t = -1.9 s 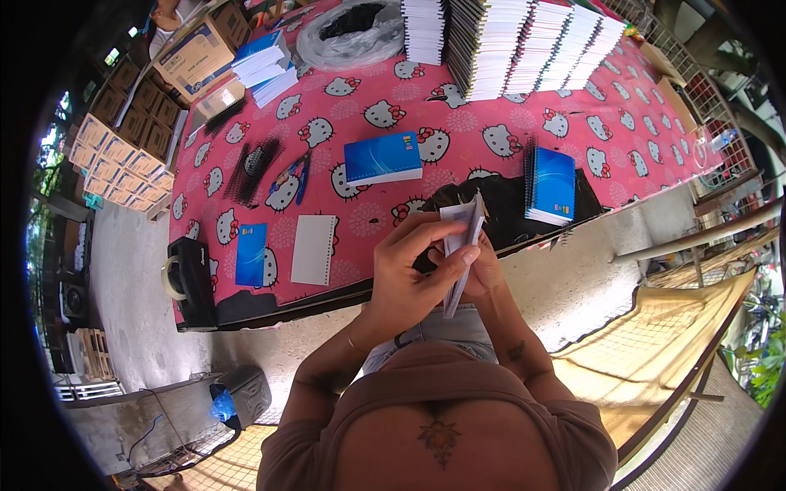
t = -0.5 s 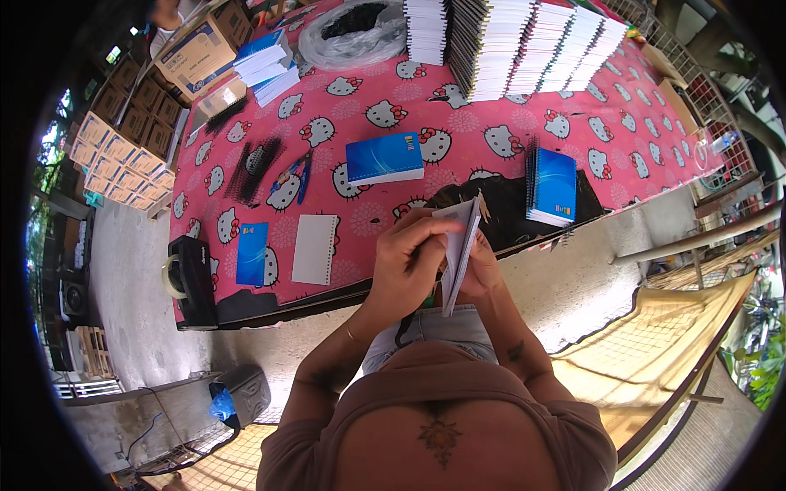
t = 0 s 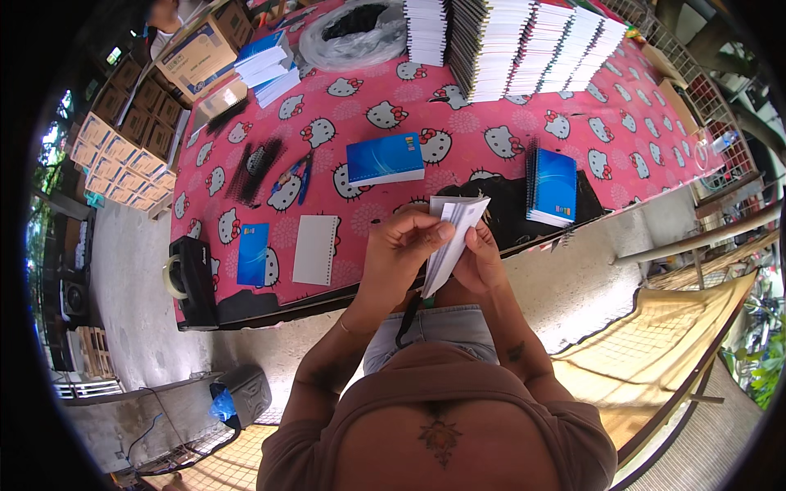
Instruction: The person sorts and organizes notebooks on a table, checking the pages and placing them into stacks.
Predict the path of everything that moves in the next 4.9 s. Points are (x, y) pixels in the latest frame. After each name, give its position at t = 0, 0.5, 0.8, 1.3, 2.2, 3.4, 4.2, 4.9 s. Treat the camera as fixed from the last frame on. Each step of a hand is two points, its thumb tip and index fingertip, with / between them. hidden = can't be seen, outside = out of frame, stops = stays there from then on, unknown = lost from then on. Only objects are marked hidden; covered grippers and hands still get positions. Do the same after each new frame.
left hand: (447, 229)/(447, 228) (452, 228)/(444, 233) (449, 223)/(437, 241) (456, 230)/(442, 241) (439, 235)/(446, 220) (457, 245)/(457, 230) (467, 249)/(460, 234) (436, 236)/(447, 226)

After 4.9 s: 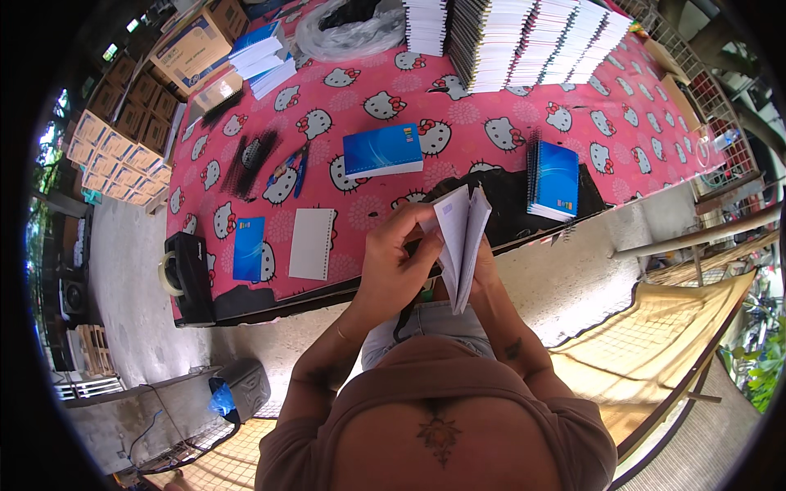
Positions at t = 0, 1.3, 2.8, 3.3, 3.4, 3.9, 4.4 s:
left hand: (436, 231)/(447, 221) (452, 243)/(454, 228) (465, 256)/(467, 236) (466, 255)/(466, 237) (463, 254)/(465, 239) (463, 253)/(465, 238) (446, 250)/(451, 229)

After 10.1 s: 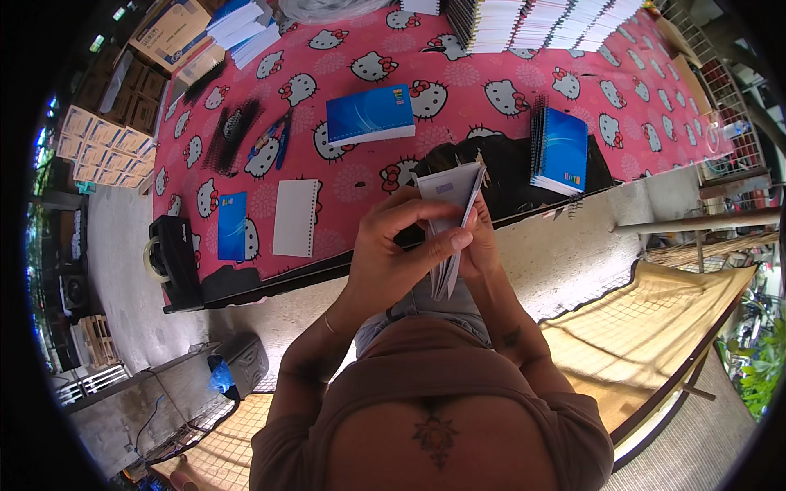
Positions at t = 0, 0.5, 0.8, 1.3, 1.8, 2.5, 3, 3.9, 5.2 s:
left hand: (463, 237)/(460, 213) (460, 233)/(460, 214) (460, 230)/(458, 214) (456, 229)/(452, 214) (437, 219)/(442, 200) (462, 235)/(457, 209) (441, 222)/(449, 205) (462, 232)/(458, 211) (448, 230)/(449, 213)

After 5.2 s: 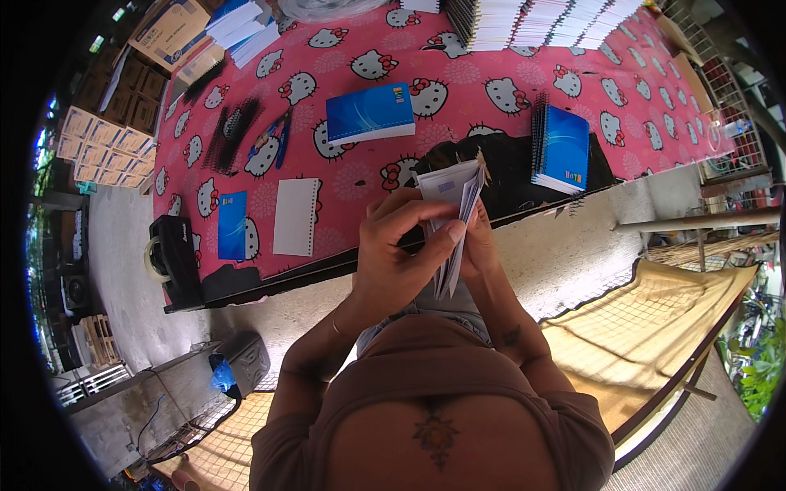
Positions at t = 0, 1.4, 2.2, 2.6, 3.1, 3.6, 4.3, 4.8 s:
left hand: (448, 229)/(449, 211) (465, 237)/(458, 209) (462, 235)/(457, 208) (449, 221)/(453, 200) (460, 237)/(456, 207) (461, 238)/(457, 209) (452, 231)/(454, 209) (446, 229)/(447, 207)

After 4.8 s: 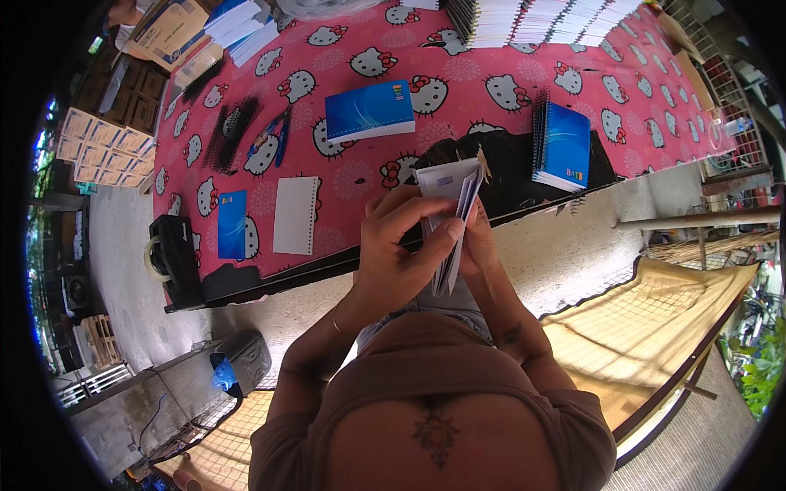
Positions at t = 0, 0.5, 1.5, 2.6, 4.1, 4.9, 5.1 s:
left hand: (446, 227)/(447, 205) (461, 234)/(457, 209) (464, 231)/(461, 212) (454, 228)/(455, 210) stops

